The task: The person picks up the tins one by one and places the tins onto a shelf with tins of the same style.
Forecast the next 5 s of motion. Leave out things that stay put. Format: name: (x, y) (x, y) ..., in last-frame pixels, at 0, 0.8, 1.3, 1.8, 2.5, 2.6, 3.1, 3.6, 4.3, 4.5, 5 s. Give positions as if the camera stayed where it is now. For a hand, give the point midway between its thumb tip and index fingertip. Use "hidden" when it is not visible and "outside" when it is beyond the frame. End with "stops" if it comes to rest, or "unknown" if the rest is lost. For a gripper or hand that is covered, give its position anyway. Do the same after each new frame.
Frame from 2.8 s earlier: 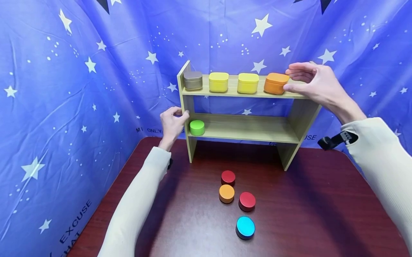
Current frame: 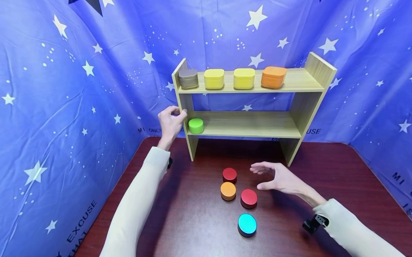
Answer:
red round tin: (248, 198) (248, 198) (249, 199) (248, 198) (250, 190) (249, 188) (242, 177) (232, 162) (221, 139) (219, 133) (216, 127)
right hand: (258, 178) (253, 193) (252, 199) (252, 200) (251, 191) (250, 189) (244, 178) (233, 163) (223, 138) (221, 132) (218, 127)

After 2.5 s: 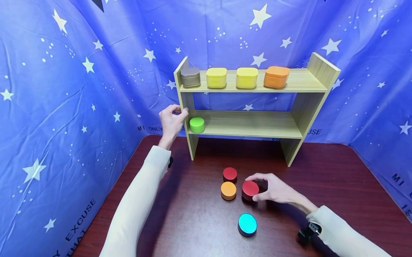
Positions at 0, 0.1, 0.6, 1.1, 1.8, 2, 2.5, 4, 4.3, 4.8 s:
red round tin: (250, 190) (250, 188) (243, 177) (233, 162) (222, 138) (220, 132) (218, 127) (215, 124) stops
right hand: (252, 191) (251, 189) (245, 178) (235, 162) (224, 138) (222, 132) (219, 126) (221, 122) (225, 124) (232, 130)

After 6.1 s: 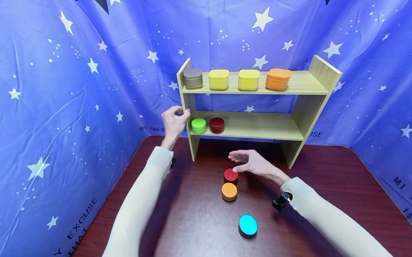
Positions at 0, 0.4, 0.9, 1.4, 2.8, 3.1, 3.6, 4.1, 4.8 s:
red round tin: (230, 176) (230, 176) (230, 176) (231, 175) (232, 169) (233, 165) (235, 155) (234, 148) (236, 134)
right hand: (234, 163) (234, 168) (233, 173) (233, 175) (235, 169) (235, 164) (237, 155) (236, 148) (238, 133)

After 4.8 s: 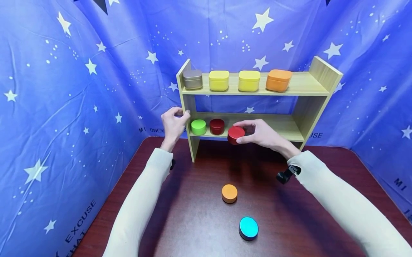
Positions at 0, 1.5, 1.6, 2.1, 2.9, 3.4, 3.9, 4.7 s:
red round tin: (236, 135) (237, 127) (237, 127) (237, 128) (235, 127) (232, 125) stops
right hand: (238, 134) (239, 126) (239, 126) (241, 123) (239, 130) (241, 129) (238, 122) (236, 122)

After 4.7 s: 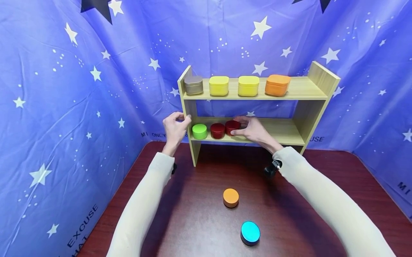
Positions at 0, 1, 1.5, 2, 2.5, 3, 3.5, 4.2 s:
right hand: (236, 126) (247, 128) (245, 143) (241, 156) (236, 170) (234, 183) (232, 192) (231, 197)

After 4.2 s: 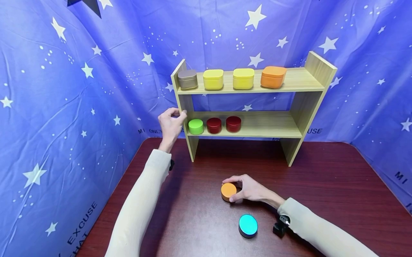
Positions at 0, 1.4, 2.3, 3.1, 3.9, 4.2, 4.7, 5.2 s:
orange round tin: (229, 191) (236, 178) (252, 146) (254, 131) (254, 127) stops
right hand: (229, 192) (236, 178) (252, 146) (254, 129) (254, 124) (254, 123) (261, 119) (263, 130)

